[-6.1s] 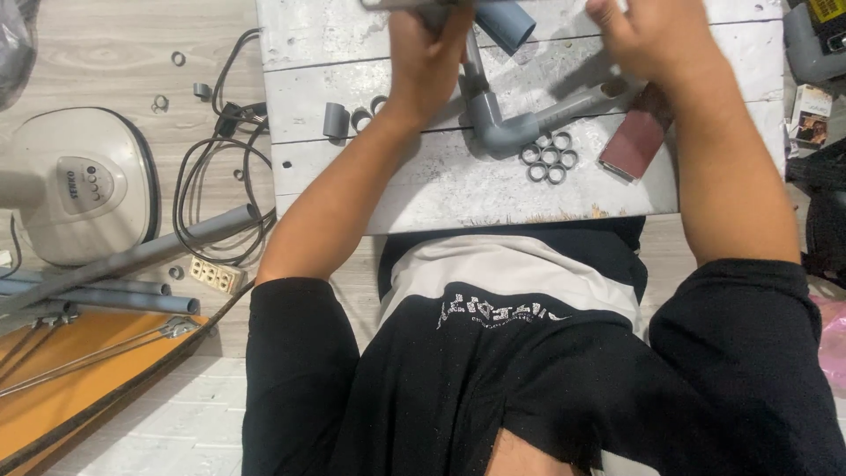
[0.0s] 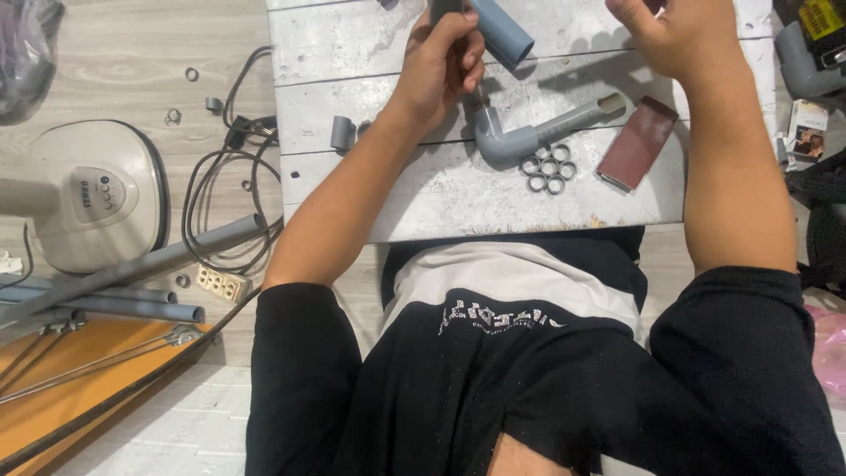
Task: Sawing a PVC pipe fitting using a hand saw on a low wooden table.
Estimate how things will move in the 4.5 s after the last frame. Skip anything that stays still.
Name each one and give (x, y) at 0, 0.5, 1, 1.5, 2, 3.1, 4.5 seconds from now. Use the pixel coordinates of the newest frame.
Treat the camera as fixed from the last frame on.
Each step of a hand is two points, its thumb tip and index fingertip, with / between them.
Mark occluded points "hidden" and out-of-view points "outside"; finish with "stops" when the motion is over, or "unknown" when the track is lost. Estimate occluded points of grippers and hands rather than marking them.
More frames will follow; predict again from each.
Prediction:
gray PVC tee fitting with pipe: (444, 9) (482, 9) outside (470, 2) (485, 18) (489, 21) outside
hand saw blade with black taped handle: hidden (460, 30) (486, 10) (444, 25) (435, 37) (442, 46) (478, 18)
left hand: (467, 17)/(476, 19) (501, 56)/(494, 42) (462, 25)/(455, 9) (488, 43)/(478, 17) (496, 55)/(482, 37) (498, 62)/(490, 32) (476, 41)/(473, 26)
right hand: outside (555, 43)/(567, 31) (575, 33)/(597, 19) (539, 50)/(568, 38) (530, 57)/(559, 43) (527, 61)/(558, 40) (560, 31)/(599, 9)

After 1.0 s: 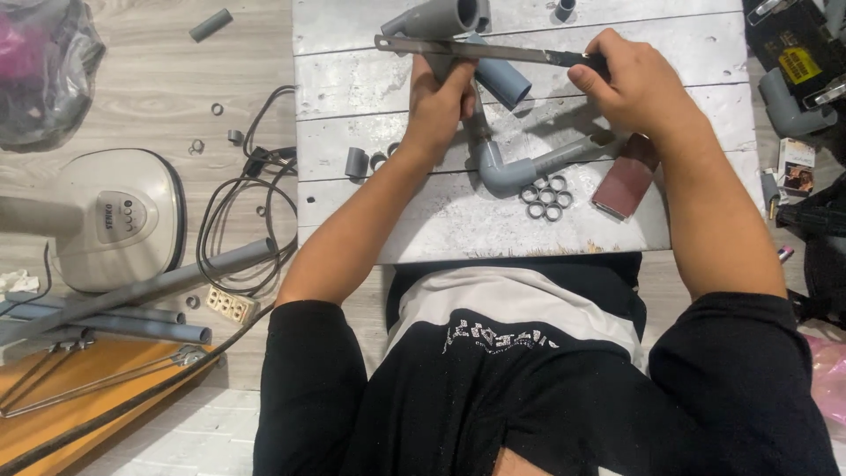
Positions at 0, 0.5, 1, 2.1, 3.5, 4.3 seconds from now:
gray PVC tee fitting with pipe: (442, 26) (477, 46) (491, 59) (494, 62) (457, 35) (469, 42)
hand saw blade with black taped handle: (492, 52) (454, 64) (445, 75) (451, 83) (484, 58) (463, 63)
left hand: (470, 65)/(464, 51) (494, 81)/(485, 58) (501, 91)/(488, 75) (503, 97)/(496, 71) (483, 78)/(480, 66) (491, 82)/(487, 58)
right hand: (573, 73)/(593, 61) (540, 88)/(567, 78) (532, 93)/(559, 82) (530, 97)/(558, 78) (560, 71)/(595, 52) (542, 83)/(580, 68)

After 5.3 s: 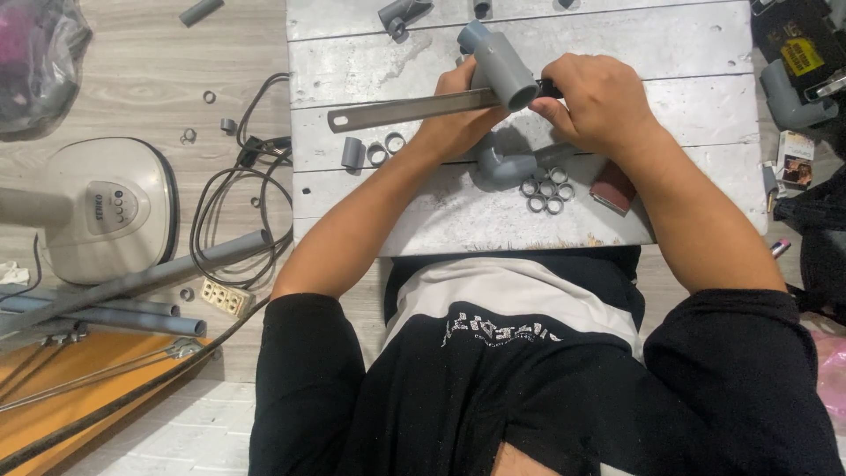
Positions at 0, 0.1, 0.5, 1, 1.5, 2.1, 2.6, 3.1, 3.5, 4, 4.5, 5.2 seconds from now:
gray PVC tee fitting with pipe: (502, 70) (502, 73) (488, 55) (490, 56) (501, 64) (494, 57) (489, 52) (500, 57) (484, 49) (480, 43) (477, 38) (473, 40)
hand saw blade with black taped handle: (443, 104) (443, 107) (462, 83) (461, 83) (453, 95) (456, 85) (461, 81) (457, 85) (467, 75) (475, 69) stops
left hand: (520, 106)/(509, 79) (516, 107)/(508, 76) (507, 96)/(499, 69) (509, 96)/(501, 68) (512, 102)/(508, 80) (506, 97)/(505, 71) (508, 92)/(506, 68) (508, 97)/(506, 79) (501, 93)/(497, 71) (495, 88)/(493, 54) stops
right hand: (529, 100)/(554, 78) (530, 100)/(556, 79) (550, 83)/(583, 64) (548, 86)/(585, 67) (541, 89)/(577, 70) (547, 85)/(582, 68) (552, 79)/(591, 62) (543, 86)/(584, 61) (553, 80)/(589, 60) (554, 70)/(594, 51) stops

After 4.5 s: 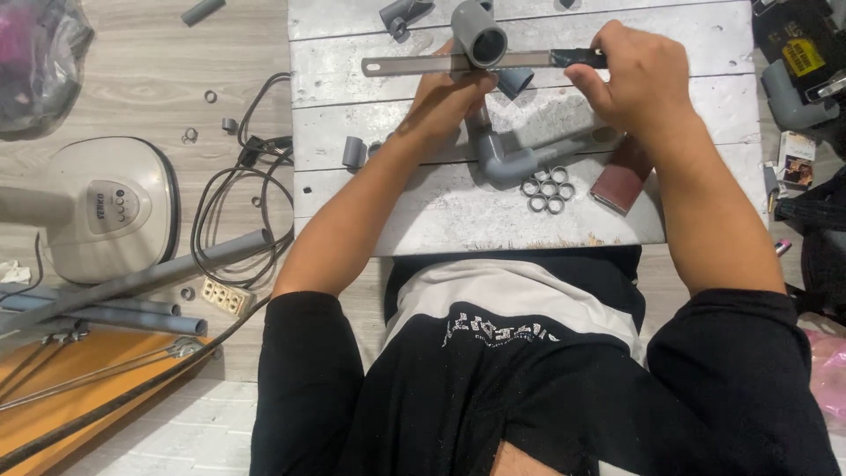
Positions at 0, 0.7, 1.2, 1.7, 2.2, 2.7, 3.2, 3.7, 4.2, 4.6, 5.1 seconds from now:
gray PVC tee fitting with pipe: (477, 37) (473, 39) (474, 40) (475, 40) (476, 40) (476, 41) (477, 41) (489, 50) (492, 52) (484, 47) (493, 53)
hand saw blade with black taped handle: (481, 63) (476, 65) (476, 65) (478, 65) (477, 66) (476, 66) (477, 66) (468, 86) (470, 78) (472, 73) (466, 79)
left hand: (496, 84)/(494, 57) (493, 84)/(492, 53) (494, 83)/(493, 53) (492, 87)/(496, 64) (491, 87)/(496, 92) (492, 90)/(497, 77) (495, 90)/(497, 87) (502, 94)/(501, 83) stops
right hand: (561, 66)/(600, 50) (556, 67)/(594, 51) (557, 67)/(595, 53) (558, 69)/(597, 54) (559, 70)/(598, 54) (559, 69)/(599, 56) (562, 69)/(602, 57) (551, 84)/(592, 70) stops

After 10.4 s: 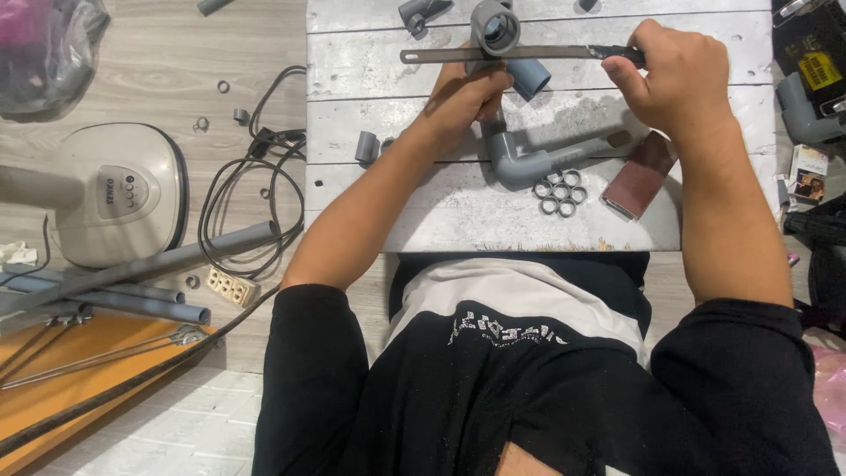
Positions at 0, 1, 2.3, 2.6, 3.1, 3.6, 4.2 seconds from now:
gray PVC tee fitting with pipe: (493, 32) (521, 65) (492, 35) (516, 61) stops
hand saw blade with black taped handle: (522, 53) (473, 90) (516, 58) (484, 84) stops
left hand: (507, 81)/(508, 70) (518, 106)/(523, 85) (506, 84)/(506, 57) (519, 102)/(518, 84) stops
right hand: (601, 58)/(639, 53) (552, 94)/(588, 84) (593, 64)/(632, 57) (562, 87)/(599, 74) stops

